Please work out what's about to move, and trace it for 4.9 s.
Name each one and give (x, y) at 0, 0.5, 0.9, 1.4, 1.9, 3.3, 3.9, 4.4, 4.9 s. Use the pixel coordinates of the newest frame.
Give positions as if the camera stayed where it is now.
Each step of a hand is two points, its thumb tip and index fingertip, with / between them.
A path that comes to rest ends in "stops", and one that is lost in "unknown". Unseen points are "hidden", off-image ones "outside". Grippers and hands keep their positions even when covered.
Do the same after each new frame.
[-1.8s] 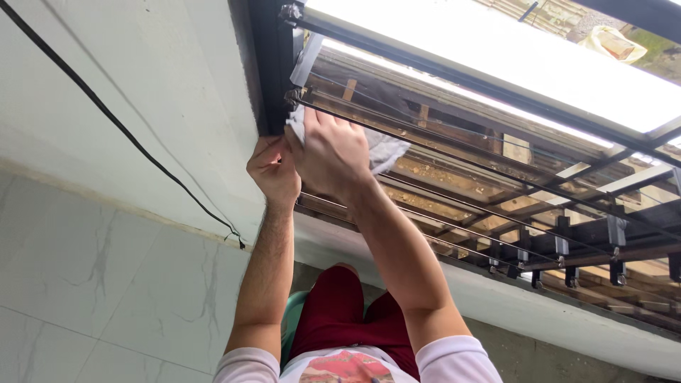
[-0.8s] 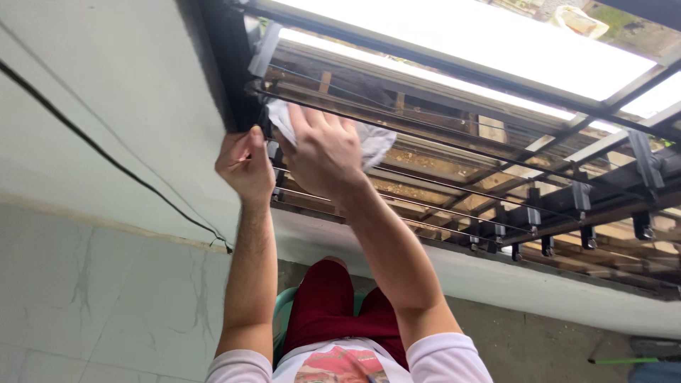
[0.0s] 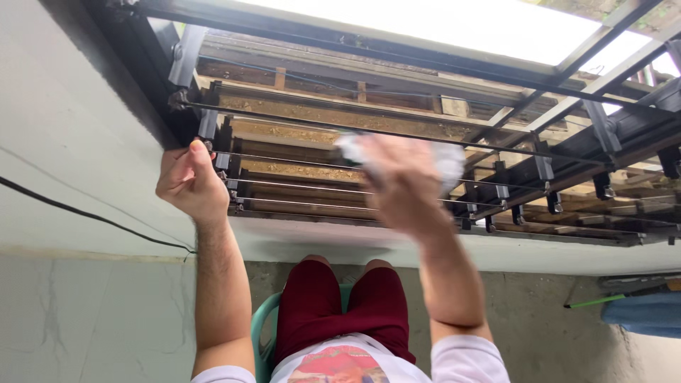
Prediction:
white-grey cleaning cloth with green pad: (402, 162) (279, 143) (476, 169) (267, 137) (435, 163) (380, 195) (472, 203) (399, 191) (281, 177)
left hand: (198, 143)/(208, 148) (201, 145)/(208, 146) (205, 145)/(215, 148) (211, 148)/(211, 146) (202, 146)/(212, 148) (220, 170)/(221, 165) (217, 173)/(219, 168) (219, 173)/(220, 166) (222, 176)/(224, 170)
right hand: (364, 167)/(369, 142) (229, 165)/(238, 122) (439, 150)/(436, 147) (184, 138)/(211, 110) (369, 163)/(390, 135) (333, 193)/(345, 172) (423, 176)/(430, 175) (354, 181)/(349, 185) (236, 181)/(249, 170)

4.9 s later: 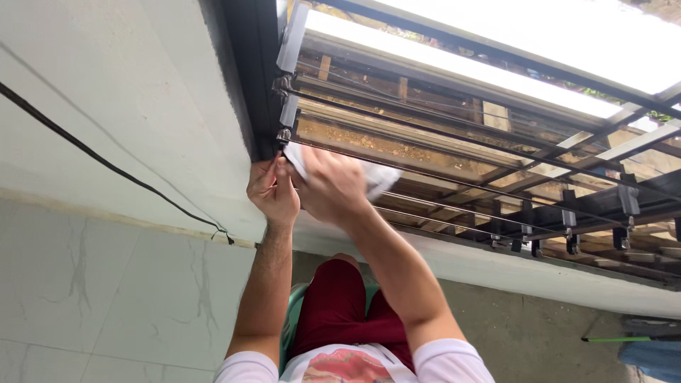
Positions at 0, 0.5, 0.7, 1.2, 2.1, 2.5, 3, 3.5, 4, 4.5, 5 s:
white-grey cleaning cloth with green pad: (342, 172) (336, 167) (450, 199) (362, 177) (348, 168) (547, 234) (395, 194) (495, 236) (383, 204) (380, 206) (324, 190)
left hand: (280, 163)/(283, 157) (281, 161)/(282, 154) (278, 160)/(281, 157) (279, 161)/(285, 157) (277, 161)/(281, 157) (274, 161)/(280, 158) (268, 162)/(277, 163) (273, 176)/(272, 170) (278, 184)/(276, 178) stops
right hand: (298, 171)/(310, 161) (296, 154)/(299, 161) (392, 182)/(408, 183) (327, 196)/(325, 164) (310, 161)/(314, 163) (503, 197)/(514, 204) (354, 214)/(362, 181) (449, 225)/(475, 209) (353, 203)/(356, 202) (348, 211)/(355, 191) (288, 190)/(295, 186)

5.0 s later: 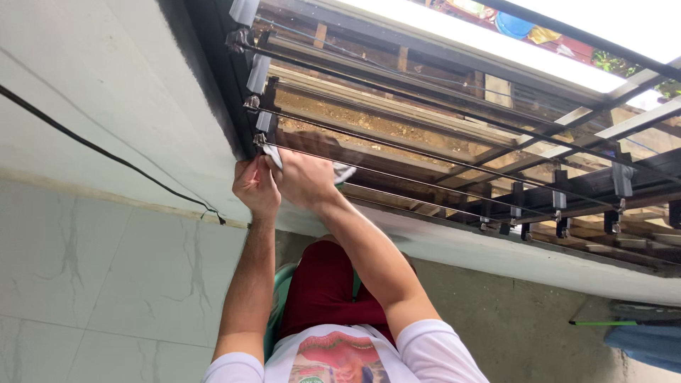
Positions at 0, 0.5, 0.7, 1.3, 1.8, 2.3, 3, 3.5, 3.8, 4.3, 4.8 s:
white-grey cleaning cloth with green pad: (309, 166) (486, 216) (365, 184) (376, 182) (412, 199) (372, 188) (383, 190) (377, 187) (490, 221) (361, 200) (387, 206)
left hand: (263, 159)/(262, 153) (263, 160)/(263, 154) (264, 159)/(263, 152) (356, 192)/(361, 166) (389, 210)/(396, 190) (355, 210)/(362, 179) (366, 208)/(369, 175) (369, 214)/(370, 170) (470, 234)/(486, 204) (343, 213)/(345, 192) (376, 223)/(380, 202)
right hand: (270, 164)/(278, 161) (448, 191)/(460, 197) (334, 194)/(343, 166) (372, 196)/(365, 175) (406, 212)/(405, 190) (372, 206)/(367, 185) (372, 202)/(374, 180) (376, 211)/(376, 176) (468, 235)/(497, 210) (346, 215)/(351, 189) (389, 226)/(385, 200)

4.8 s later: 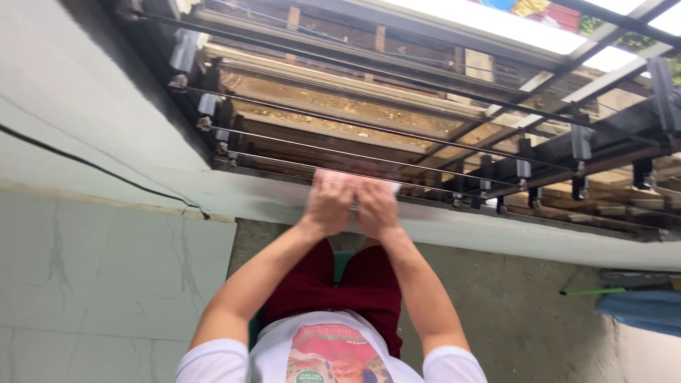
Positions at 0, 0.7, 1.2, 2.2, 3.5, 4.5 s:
white-grey cleaning cloth with green pad: (356, 186) (274, 174) (421, 201) (388, 196) (434, 204) (406, 200)
left hand: (347, 203)/(349, 182) (264, 186)/(265, 162) (408, 207)/(415, 186) (373, 211)/(374, 198) (420, 217)/(424, 196) (393, 212)/(396, 196)
right hand: (360, 206)/(354, 180) (275, 185)/(269, 156) (420, 210)/(422, 187) (384, 209)/(384, 191) (424, 216)/(435, 190) (405, 207)/(404, 188)

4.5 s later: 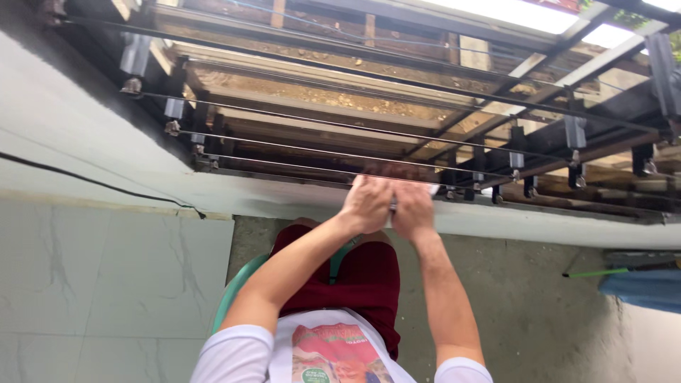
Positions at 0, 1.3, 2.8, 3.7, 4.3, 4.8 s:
white-grey cleaning cloth with green pad: (396, 194) (412, 194) (254, 174) (348, 185) (363, 187) (354, 186)
left hand: (383, 206)/(385, 190) (396, 214)/(402, 187) (243, 200)/(239, 166) (331, 201)/(338, 182) (349, 202)/(353, 185) (329, 204)/(340, 181)
right hand: (395, 201)/(393, 181) (409, 211)/(412, 183) (258, 193)/(244, 163) (351, 196)/(343, 180) (371, 198)/(362, 180) (354, 203)/(345, 175)

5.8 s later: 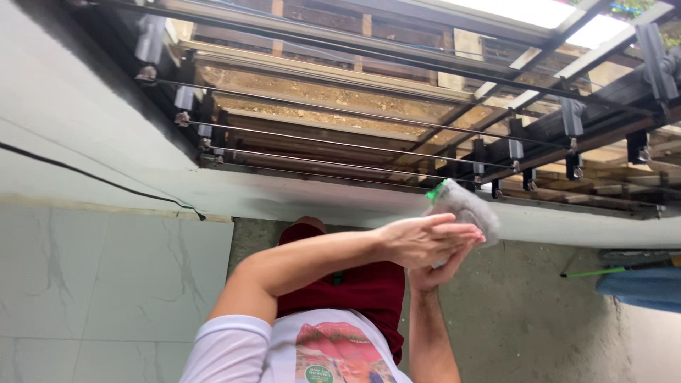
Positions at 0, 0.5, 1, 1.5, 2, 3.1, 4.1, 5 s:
white-grey cleaning cloth with green pad: (464, 211) (242, 148) (435, 176) (257, 149) (435, 177) (403, 178) hidden hidden
left hand: (439, 253)/(460, 239) (230, 176)/(231, 142) (416, 189)/(430, 155) (253, 174)/(248, 142) (411, 200)/(420, 173) (381, 200)/(389, 169) unknown
right hand: (441, 244)/(474, 234) (251, 170)/(239, 133) (436, 181)/(439, 155) (268, 165)/(254, 135) (435, 193)/(435, 164) (403, 199)/(398, 166) unknown

